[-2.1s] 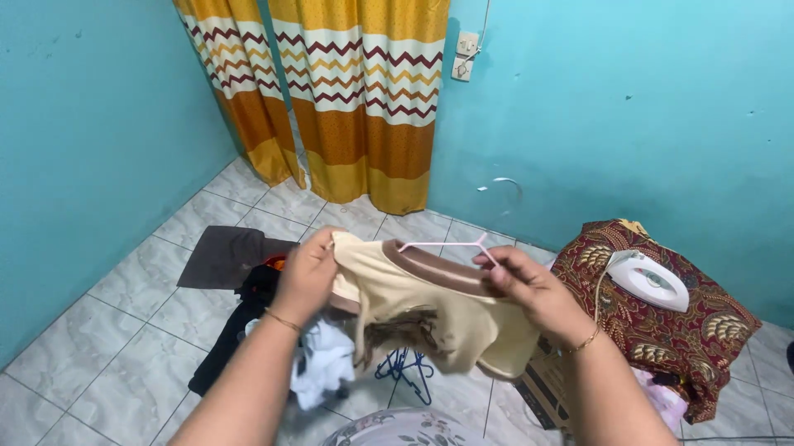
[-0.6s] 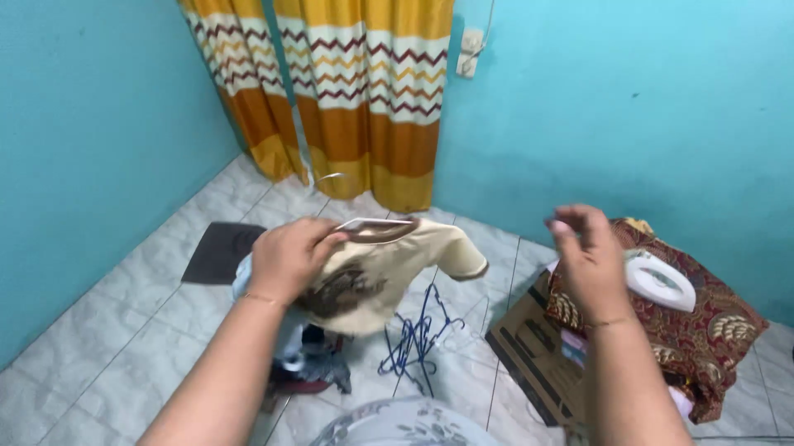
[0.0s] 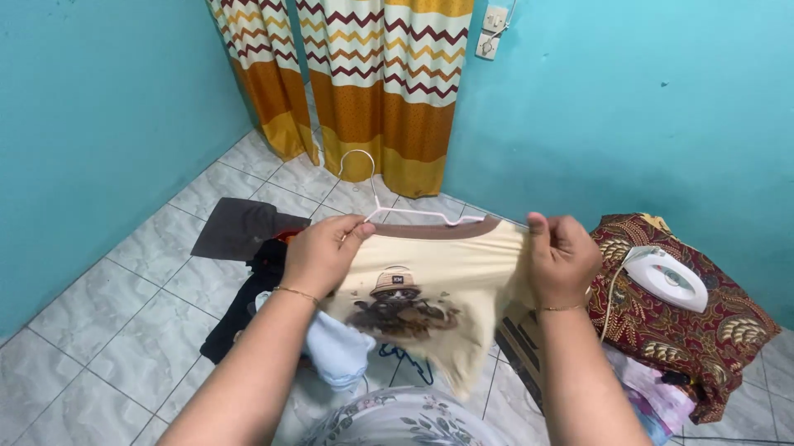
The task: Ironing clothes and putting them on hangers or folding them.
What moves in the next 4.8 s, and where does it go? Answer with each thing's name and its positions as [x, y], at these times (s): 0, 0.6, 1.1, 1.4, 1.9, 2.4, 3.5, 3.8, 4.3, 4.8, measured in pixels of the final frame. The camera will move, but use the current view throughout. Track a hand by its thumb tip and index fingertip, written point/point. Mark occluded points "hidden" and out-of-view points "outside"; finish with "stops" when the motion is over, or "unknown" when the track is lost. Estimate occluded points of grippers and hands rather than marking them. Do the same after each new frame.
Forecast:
cream T-shirt with brown trim: [434, 291] [425, 275] [414, 300] [398, 290] [322, 245] [316, 231] [312, 231] [288, 149] [398, 154] [535, 111]
pale pink hanger: [397, 216] [403, 216] [459, 234] [487, 238] [483, 265] hidden hidden hidden hidden hidden
light blue garment: [335, 349] [326, 352] [337, 353] [338, 366] [297, 307] [314, 276] [291, 294] stops
brown patterned garment: hidden hidden hidden hidden hidden hidden [243, 312] [174, 221] [265, 143] [456, 189]
left hand: [370, 227]/[366, 224] [364, 226]/[359, 228] [412, 251]/[409, 236] [371, 239]/[378, 228] [301, 203]/[304, 181] [303, 210]/[319, 202] [234, 308]/[233, 309] [222, 211]/[211, 197] [312, 104]/[298, 98] [490, 130]/[490, 126]
right hand: [531, 214]/[539, 230] [512, 256]/[510, 267] [522, 228]/[564, 198] [529, 228]/[527, 222] [504, 282]/[498, 279] [322, 263]/[329, 225] [326, 218]/[325, 224] [318, 143]/[307, 137] [450, 150]/[443, 148] [601, 70]/[604, 59]

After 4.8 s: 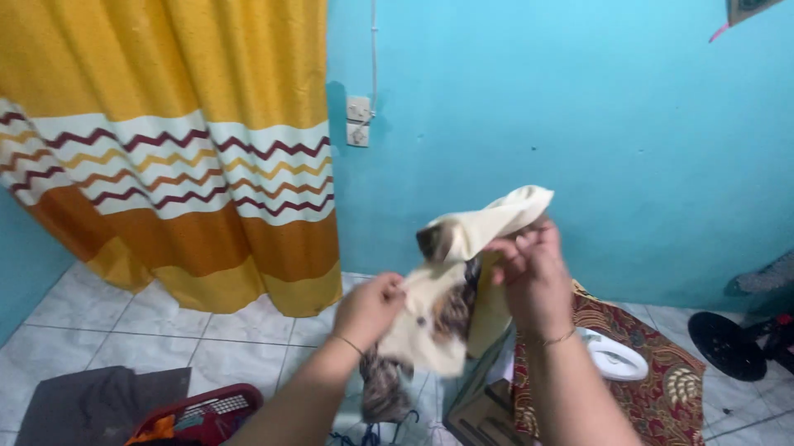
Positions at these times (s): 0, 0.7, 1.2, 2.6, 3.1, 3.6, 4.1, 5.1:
cream T-shirt with brown trim: [457, 275] [522, 271] [460, 197] [667, 260] [628, 283] [648, 264] [738, 219] [747, 231]
brown patterned garment: [385, 387] [464, 221] hidden [643, 145] [714, 225] [773, 212] stops
white clothes iron: [613, 356] [613, 356] [613, 356] [613, 356] [613, 356] [613, 356] [610, 340] [648, 304]
left hand: [404, 296]/[400, 284] [487, 262]/[511, 228] [449, 185]/[464, 179] [661, 205]/[673, 207] [703, 310]/[716, 317] [673, 253]/[663, 269] [765, 223]/[782, 244] [775, 200]/outside
right hand: [528, 234]/[522, 212] [530, 215]/[536, 220] [500, 213]/[519, 192] [712, 345]/[700, 348] [598, 276]/[595, 283] [657, 286]/[657, 313] [611, 332]/[620, 347] [717, 267]/[736, 266]

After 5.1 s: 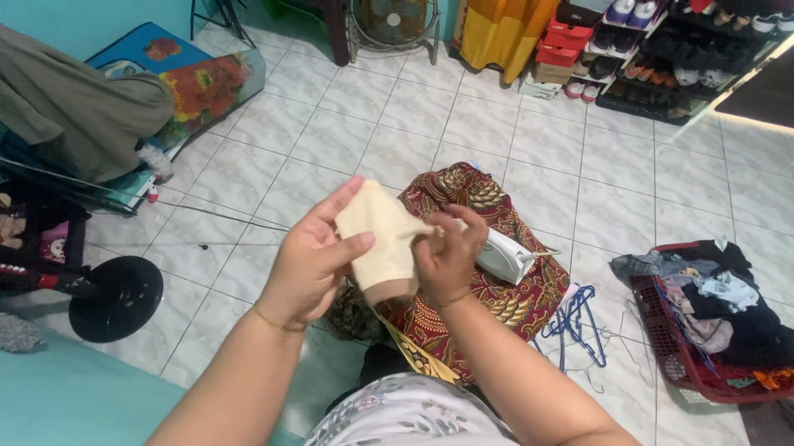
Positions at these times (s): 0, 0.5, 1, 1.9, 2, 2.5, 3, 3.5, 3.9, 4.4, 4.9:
cream T-shirt with brown trim: [382, 245] [396, 195] [417, 282] [414, 280] [412, 276] [418, 285] [415, 280] [413, 278] [416, 281] [419, 288] [408, 280]
white clothes iron: [502, 255] [502, 255] [502, 255] [470, 238] [446, 266] [496, 272] [485, 217] [486, 228] stops
left hand: [371, 238]/[366, 183] [293, 180]/[279, 145] [325, 318]/[334, 301] [355, 251]/[350, 242] [369, 241]/[359, 236] [365, 238]/[358, 231] [358, 232]/[355, 234] [355, 246]/[344, 260] [357, 245]/[349, 264] [352, 268]/[343, 271] [376, 226]/[373, 229]
right hand: [431, 235]/[449, 211] [524, 187]/[527, 181] [490, 364]/[482, 357] [481, 248]/[500, 248] [451, 274]/[472, 276] [503, 272]/[522, 280] [487, 217]/[505, 216] [471, 300]/[481, 310] [490, 324]/[498, 338] [484, 374]/[496, 376] [482, 272]/[496, 279]

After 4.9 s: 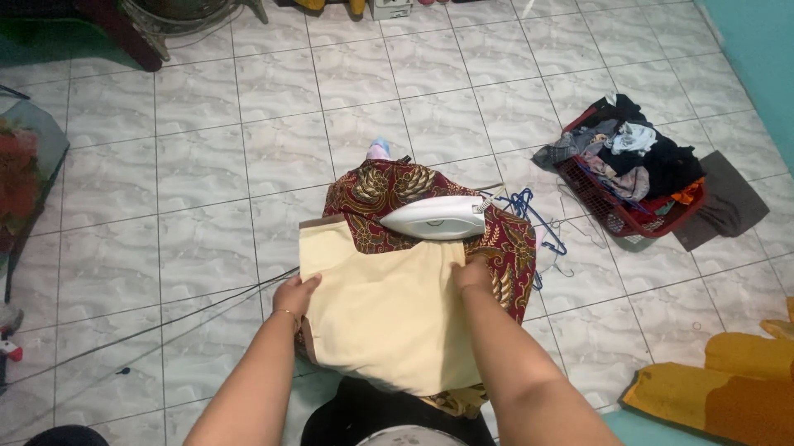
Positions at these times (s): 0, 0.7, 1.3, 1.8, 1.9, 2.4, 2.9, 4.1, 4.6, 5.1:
cream T-shirt with brown trim: [385, 310] [400, 300] [396, 304] [389, 293] [389, 293] [389, 293] [389, 293] [389, 293] [389, 293] [403, 298]
white clothes iron: [435, 218] [435, 218] [420, 214] [418, 214] [418, 214] [418, 214] [418, 214] [418, 214] [418, 214] [435, 216]
yellow spray bottle with black cap: hidden hidden hidden [399, 144] [392, 128] [430, 266] [478, 408] [402, 149] [407, 152] [412, 157]
left hand: [320, 277]/[316, 277] [318, 221]/[317, 213] [318, 342]/[291, 331] [295, 347]/[286, 346] [294, 354]/[287, 350] [277, 332]/[275, 321] [268, 386]/[267, 365] [317, 267]/[310, 259] [310, 301]/[303, 292] [323, 319]/[306, 308]
right hand: [454, 263]/[470, 261] [504, 286]/[503, 272] [435, 201]/[437, 187] [388, 141]/[410, 150] [385, 114]/[398, 113] [442, 215]/[433, 190] [466, 365]/[464, 351] [420, 127]/[428, 125] [404, 149]/[420, 143] [434, 221]/[442, 206]

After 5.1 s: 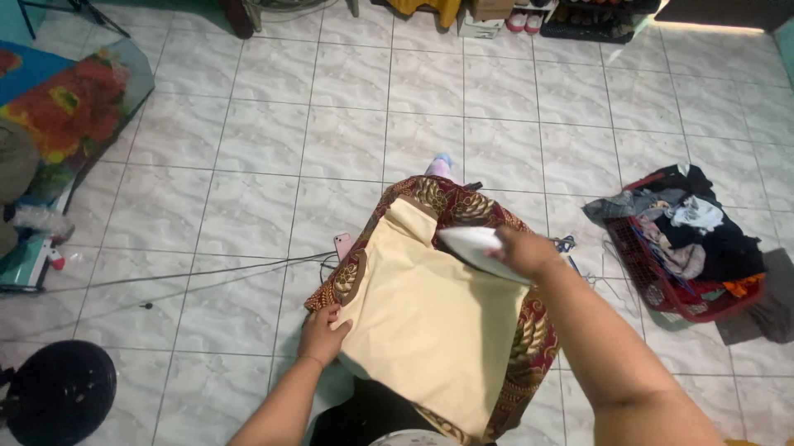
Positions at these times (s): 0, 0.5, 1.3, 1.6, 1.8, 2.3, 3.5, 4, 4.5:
cream T-shirt with brown trim: [428, 322] [421, 322] [426, 323] [427, 321] [420, 320] [421, 319] [421, 316] [426, 306] [421, 306]
white clothes iron: [481, 250] [424, 302] [473, 313] [495, 309] [485, 293] [389, 256] [460, 328] [423, 337] [374, 351]
left hand: [348, 323]/[334, 308] [364, 277]/[359, 281] [387, 242]/[368, 229] [391, 209]/[382, 212] [380, 220]/[365, 220] [339, 318]/[327, 317] [345, 284]/[340, 288] [342, 328]/[331, 325] [330, 322]/[316, 314]
right hand: [484, 258]/[494, 244] [423, 294]/[445, 290] [468, 305]/[492, 305] [501, 301]/[523, 303] [486, 284]/[507, 292] [387, 250]/[409, 253] [452, 315]/[476, 315] [413, 327]/[437, 327] [363, 350]/[392, 341]

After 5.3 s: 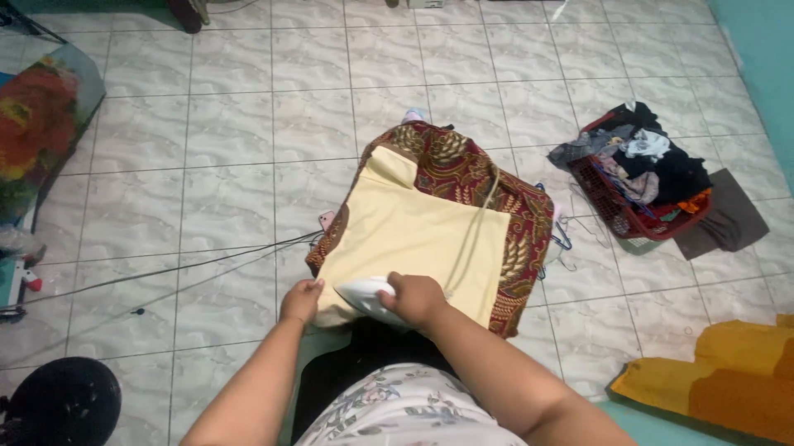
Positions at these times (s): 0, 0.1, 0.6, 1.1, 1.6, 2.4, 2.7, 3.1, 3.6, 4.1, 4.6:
cream T-shirt with brown trim: [416, 248] [413, 247] [410, 251] [409, 247] [407, 250] [421, 249] [420, 249] [428, 228] [417, 232] [412, 239] [425, 229]
white clothes iron: [372, 299] [385, 303] [451, 316] [445, 270] [413, 235] [498, 199] [498, 199] [498, 199] [498, 199] [455, 224] [383, 266]
left hand: [324, 280]/[320, 288] [324, 280]/[318, 285] [324, 280]/[323, 288] [324, 280]/[319, 285] [321, 276]/[320, 285] [322, 302]/[316, 319] [336, 274]/[337, 289] [351, 233]/[335, 232] [333, 244]/[329, 241] [335, 247]/[332, 245] [331, 243]/[329, 248]
right hand: [383, 295]/[397, 288] [392, 299]/[406, 293] [456, 313]/[470, 307] [443, 255]/[460, 261] [415, 233]/[431, 229] [487, 291]/[510, 300] [469, 317]/[472, 322] [494, 275]/[495, 291] [491, 231]/[517, 209] [452, 209]/[472, 203] [383, 258]/[406, 254]

